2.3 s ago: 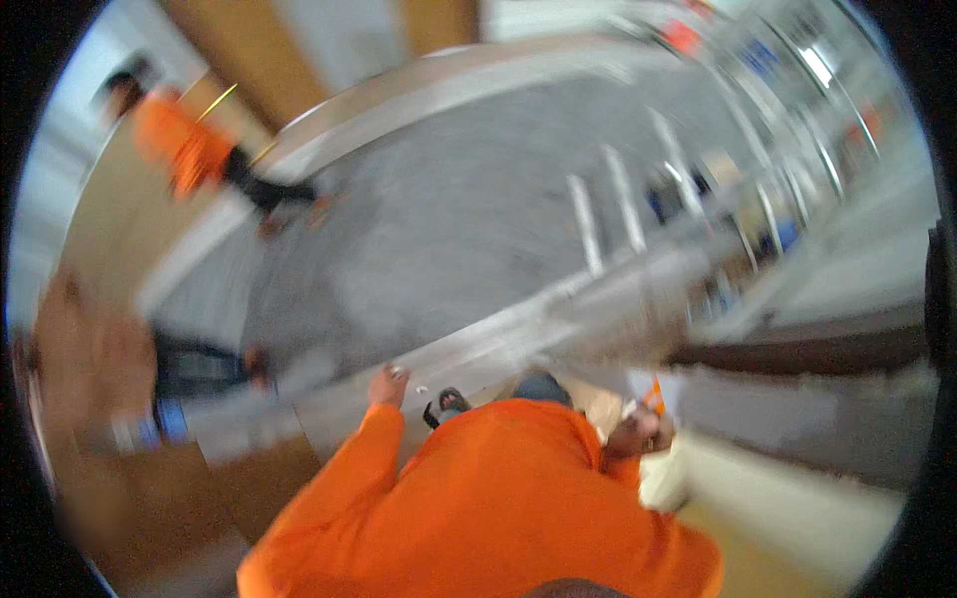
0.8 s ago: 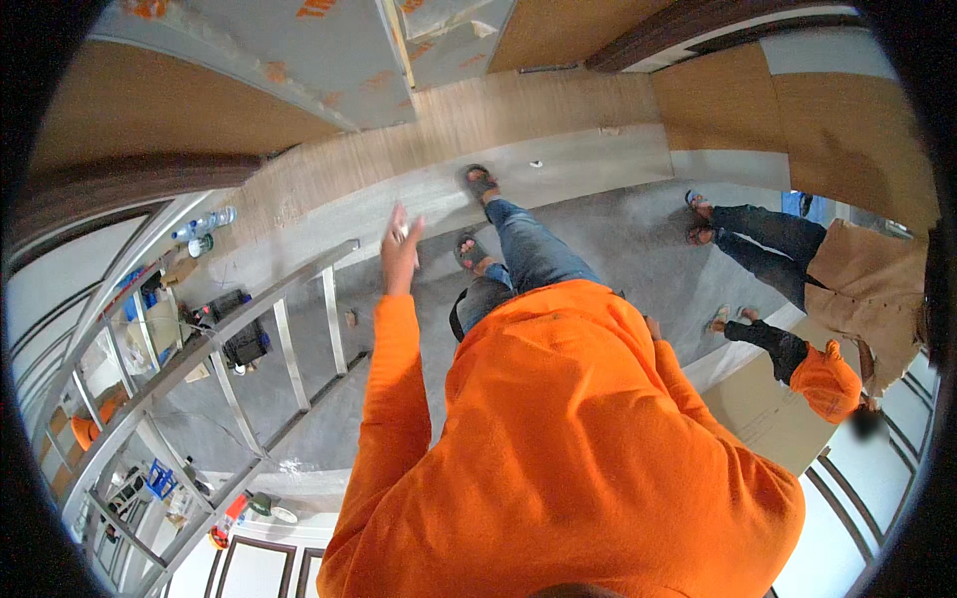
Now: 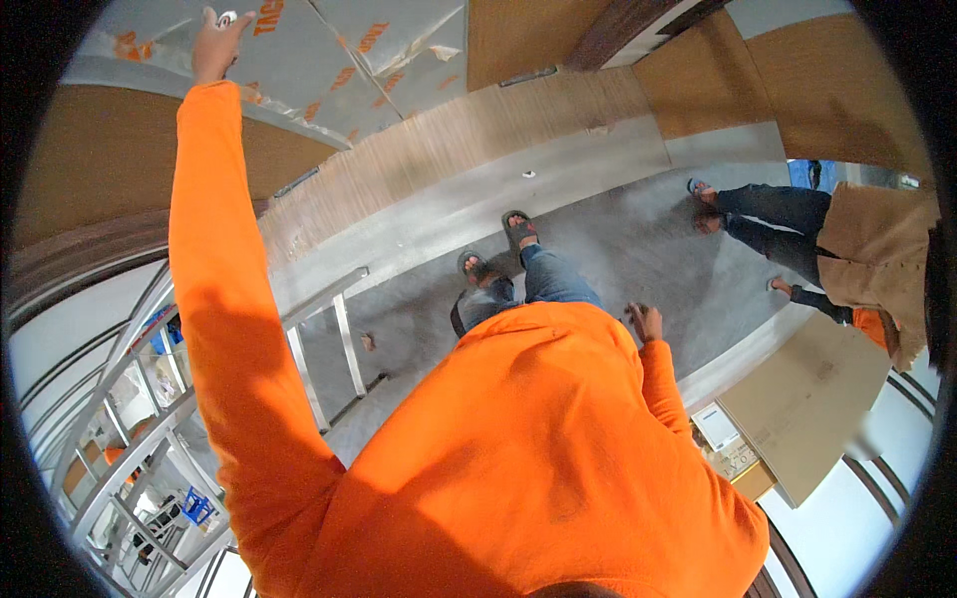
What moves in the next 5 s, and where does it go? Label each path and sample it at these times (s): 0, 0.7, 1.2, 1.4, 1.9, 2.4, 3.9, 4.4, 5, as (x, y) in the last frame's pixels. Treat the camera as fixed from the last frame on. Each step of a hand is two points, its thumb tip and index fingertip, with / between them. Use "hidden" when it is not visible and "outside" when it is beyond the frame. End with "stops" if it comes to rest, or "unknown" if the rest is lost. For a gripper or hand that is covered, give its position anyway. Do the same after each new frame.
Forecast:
screwdriver with red-striped handle: (226, 19) (394, 238) (452, 256) (467, 161) (511, 112) (499, 124) stops
small metal wrench: hidden hidden (637, 227) (633, 162) (579, 84) (522, 83) (514, 85) (494, 85) (500, 84)
left hand: (253, 18)/(211, 16) (405, 242)/(385, 237) (462, 257)/(456, 264) (478, 172)/(462, 171) (507, 127)/(505, 115) (506, 137)/(507, 130) (496, 114)/(490, 109) (496, 122)/(490, 118) (495, 121)/(490, 119)
right hand: (631, 304)/(629, 313) (618, 267)/(617, 277) (638, 222)/(635, 233) (636, 163)/(634, 168) (576, 85)/(576, 84) (519, 84)/(518, 81) (514, 87)/(511, 84) (496, 86)/(493, 85) (498, 87)/(495, 83)

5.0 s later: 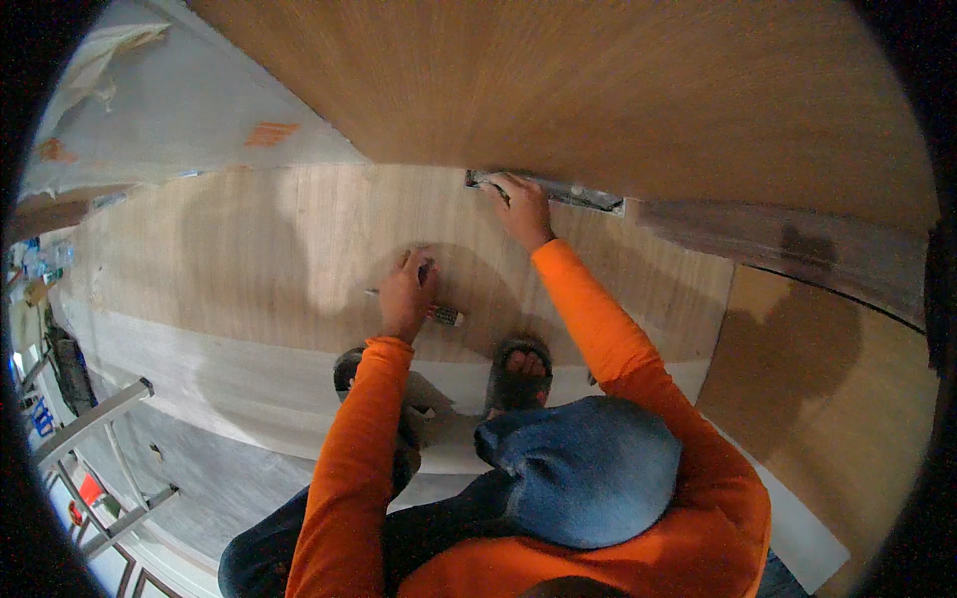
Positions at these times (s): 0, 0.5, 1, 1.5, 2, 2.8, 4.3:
small metal wrench: (492, 185) (483, 182) (500, 187) (503, 181) (493, 187) (473, 172) (476, 177)
left hand: (433, 268)/(426, 254) (483, 219)/(474, 179) (492, 233)/(482, 198) (448, 259)/(447, 231) (448, 260)/(449, 237) (455, 261)/(452, 234) (446, 219)/(441, 193)
right hand: (484, 191)/(485, 176) (486, 188)/(485, 180) (515, 190)/(515, 183) (515, 187)/(519, 181) (502, 193)/(507, 184) (473, 185)/(472, 173) (477, 182)/(483, 177)

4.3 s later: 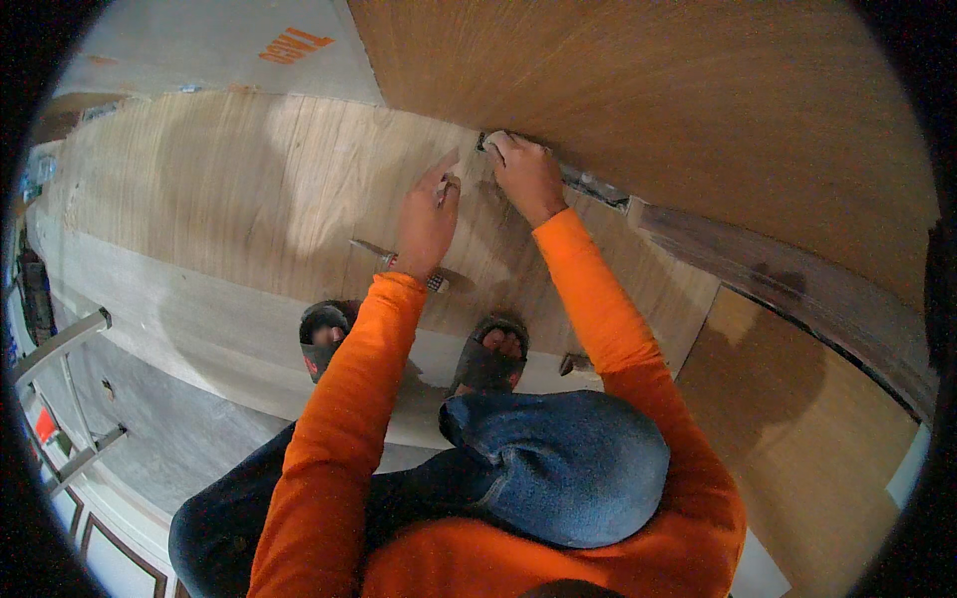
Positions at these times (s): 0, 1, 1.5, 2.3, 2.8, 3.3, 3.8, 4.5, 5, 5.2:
small metal wrench: (492, 145) (535, 165) (507, 156) (503, 154) (524, 162) (507, 154) (490, 150) (531, 167) (497, 148) (497, 146)
left hand: (455, 182)/(455, 154) (511, 209)/(509, 170) (477, 198)/(468, 168) (468, 176)/(474, 157) (457, 193)/(459, 166) (429, 205)/(433, 181) (429, 205)/(430, 178) (435, 210)/(438, 190) (401, 209)/(405, 189) (405, 206)/(407, 186)
right hand: (492, 151)/(499, 147) (542, 165)/(544, 155) (508, 159)/(508, 145) (506, 159)/(505, 149) (535, 166)/(532, 158) (508, 155)/(508, 145) (491, 154)/(490, 145) (538, 170)/(537, 156) (503, 157)/(502, 147) (499, 159)/(501, 153)

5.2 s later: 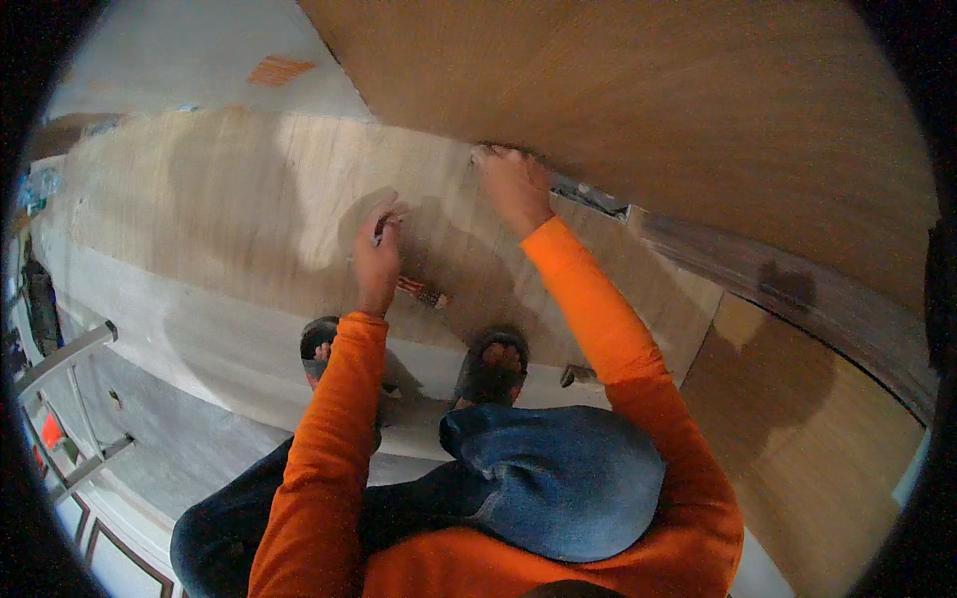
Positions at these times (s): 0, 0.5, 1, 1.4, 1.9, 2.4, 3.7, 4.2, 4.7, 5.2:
small metal wrench: (480, 155) (516, 167) (484, 161) (499, 170) (494, 165) (474, 155) (579, 198) (587, 211) (595, 212) (598, 208)
right hand: (482, 168)/(486, 162) (527, 181)/(528, 167) (489, 170)/(488, 158) (507, 178)/(509, 164) (495, 165)/(493, 155) (473, 170)/(472, 156) (578, 205)/(577, 195) (604, 222)/(598, 216) (602, 219)/(604, 212) (606, 217)/(613, 208)

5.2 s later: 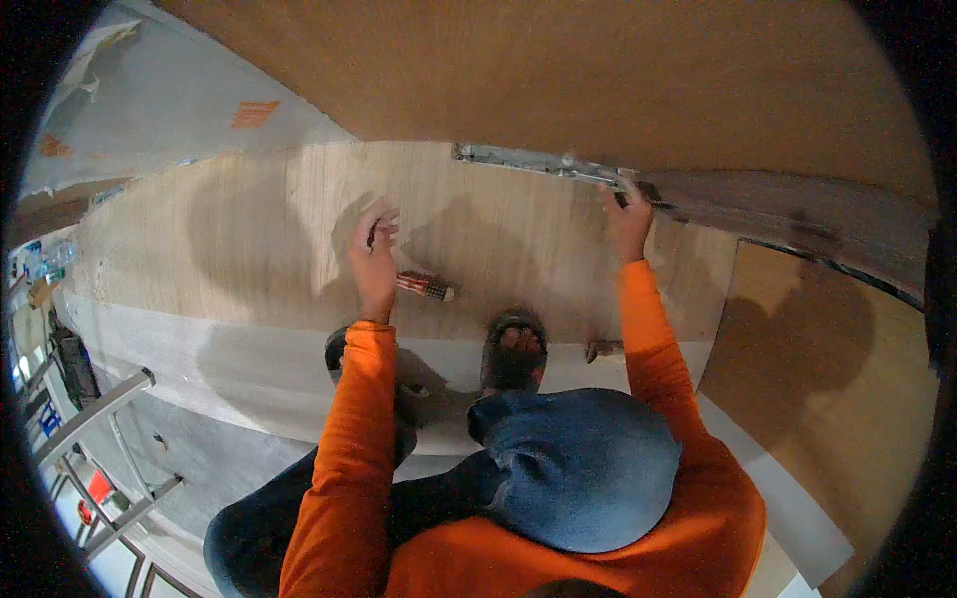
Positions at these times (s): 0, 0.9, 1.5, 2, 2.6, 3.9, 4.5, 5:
small metal wrench: (594, 178) (562, 170) (586, 177) (582, 178) (489, 162) (477, 162) (490, 165) (464, 157)
left hand: (382, 226)/(385, 205) (383, 228)/(385, 204) (375, 231)/(376, 206) (381, 231)/(381, 210) (375, 238)/(375, 221) (377, 240)/(378, 224) stops
right hand: (603, 186)/(608, 175) (555, 176)/(555, 165) (588, 181)/(587, 174) (581, 180)/(579, 173) (486, 166)/(485, 156) (476, 164)/(475, 155) (501, 170)/(501, 162) (464, 159)/(463, 152)

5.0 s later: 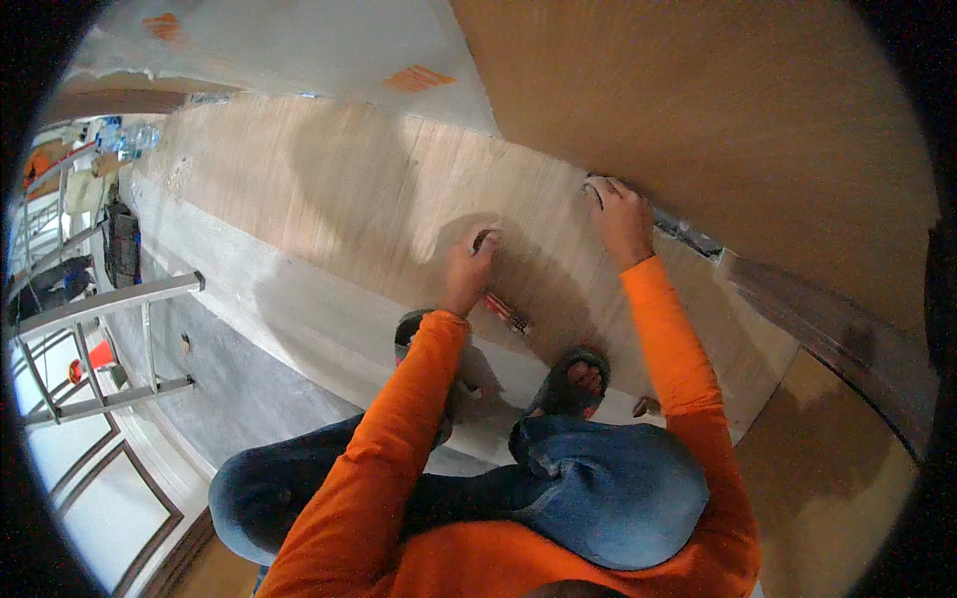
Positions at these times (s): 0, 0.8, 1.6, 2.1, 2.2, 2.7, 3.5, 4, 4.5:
small metal wrench: (592, 188) (607, 197) (616, 203) (597, 198) (594, 198) (595, 193) (607, 203) (603, 199) (625, 202)
left hand: (491, 236)/(494, 225) (484, 238)/(489, 232) (487, 242)/(491, 233) (486, 243)/(487, 234) (487, 243)/(488, 234) (488, 240)/(489, 228) (488, 241)/(490, 227) (485, 243)/(486, 233) (521, 285)/(524, 258)
right hand: (592, 191)/(592, 183) (605, 203)/(605, 188) (618, 208)/(619, 201) (600, 208)/(600, 196) (596, 205)/(594, 192) (597, 202)/(595, 189) (612, 209)/(609, 195) (607, 208)/(605, 196) (629, 208)/(630, 198)

